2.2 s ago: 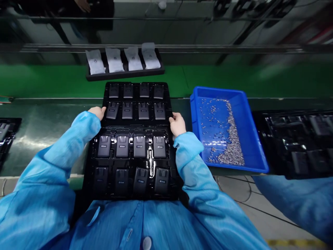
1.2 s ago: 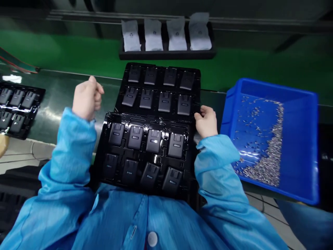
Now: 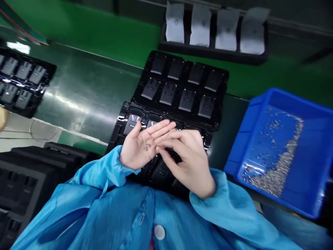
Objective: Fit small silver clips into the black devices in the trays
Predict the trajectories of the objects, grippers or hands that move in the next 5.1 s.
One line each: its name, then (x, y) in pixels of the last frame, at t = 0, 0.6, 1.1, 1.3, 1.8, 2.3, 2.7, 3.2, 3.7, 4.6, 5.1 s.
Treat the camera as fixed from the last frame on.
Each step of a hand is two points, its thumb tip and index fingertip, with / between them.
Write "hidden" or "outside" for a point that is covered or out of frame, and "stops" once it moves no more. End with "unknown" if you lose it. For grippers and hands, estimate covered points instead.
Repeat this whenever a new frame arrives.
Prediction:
small bunch of silver clips: (147, 146) (150, 153) (150, 155) (151, 157) (153, 158) (152, 156) (152, 156) (153, 156) (147, 155) (147, 156) (143, 154)
left hand: (141, 120)/(167, 119) (149, 127)/(169, 128) (150, 131)/(172, 132) (151, 133)/(174, 135) (153, 134)/(172, 137) (153, 134)/(168, 137) (155, 135)/(168, 137) (154, 136)/(168, 137) (144, 131)/(167, 133) (146, 134)/(163, 134) (139, 131)/(160, 132)
right hand: (161, 145)/(157, 144) (153, 150)/(155, 152) (158, 155)/(158, 157) (158, 156)/(157, 159) (177, 127)/(176, 130) (168, 122)/(167, 123) (171, 130)/(167, 126) (180, 134)/(167, 126) (160, 145)/(158, 144) (155, 146)/(154, 147) (164, 129)/(163, 131)

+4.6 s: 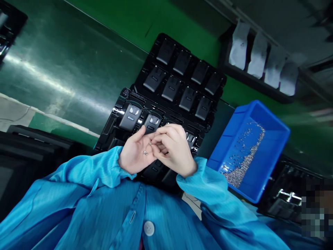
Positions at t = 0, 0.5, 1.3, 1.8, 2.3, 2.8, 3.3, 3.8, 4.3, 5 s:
small bunch of silver clips: (145, 152) (140, 150) (136, 147) (137, 147) (138, 147) (137, 147) (135, 148) (134, 148) (135, 147) (133, 145)
left hand: (146, 128)/(167, 132) (138, 125)/(160, 127) (134, 124)/(151, 125) (133, 123)/(153, 124) (131, 123)/(152, 122) (131, 124)/(152, 123) (132, 125)/(151, 126) (131, 126)/(150, 126) (132, 124)/(150, 125) (125, 120)/(151, 120)
right hand: (155, 143)/(155, 144) (167, 126)/(166, 128) (164, 121)/(159, 120) (162, 133)/(156, 126) (141, 148)/(141, 149) (140, 147)/(140, 148) (151, 112)/(152, 115) (148, 116)/(148, 121) (156, 123)/(150, 112) (138, 142)/(136, 144)

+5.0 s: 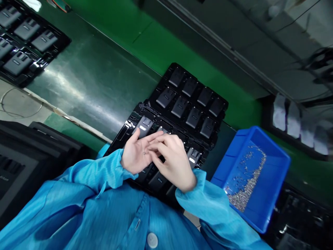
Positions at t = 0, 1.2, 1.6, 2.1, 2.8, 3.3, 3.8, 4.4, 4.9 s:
small bunch of silver clips: (144, 153) (132, 146) (131, 146) (131, 147) hidden hidden hidden hidden hidden
left hand: (140, 129)/(162, 132) (130, 125)/(146, 125) (128, 126)/(144, 126) (126, 124)/(146, 126) (128, 125)/(151, 126) (128, 124)/(153, 127) (128, 122)/(153, 125) (130, 121)/(155, 125) (140, 135)/(149, 128)
right hand: (151, 150)/(149, 151) (158, 121)/(157, 123) (155, 120)/(153, 122) (154, 133)/(150, 128) (133, 147)/(134, 151) (138, 151)/(137, 154) (138, 148)/(138, 152) (137, 149)/(137, 154) (154, 118)/(154, 120)

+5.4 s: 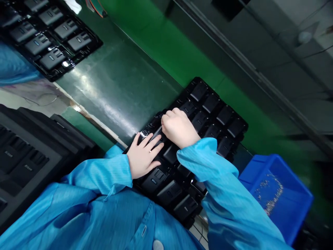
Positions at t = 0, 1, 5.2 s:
left hand: (162, 163)/(167, 146) (159, 152)/(164, 138) (176, 152)/(185, 140)
right hand: (164, 121)/(163, 123) (282, 196)/(290, 190) (245, 201)/(240, 198)

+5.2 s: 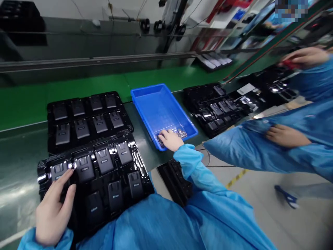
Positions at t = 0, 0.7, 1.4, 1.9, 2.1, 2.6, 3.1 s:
handful of silver clips: (169, 136) (162, 139) (169, 129) (146, 147) (131, 160) (72, 208) (82, 199)
left hand: (73, 185)/(71, 169) (72, 188)/(70, 172) (67, 188)/(80, 176) (69, 178)/(85, 173) (80, 173)/(96, 164) (80, 179)/(87, 171) (79, 180)/(85, 171)
right hand: (159, 135)/(160, 135) (153, 132)/(159, 137) (167, 109)/(171, 122) unknown

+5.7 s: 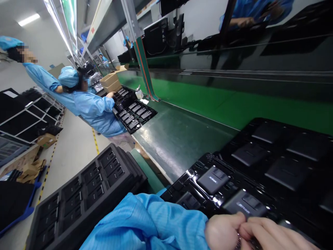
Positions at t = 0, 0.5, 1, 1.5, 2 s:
handful of silver clips: (245, 243) (244, 248) outside (226, 234) (224, 234)

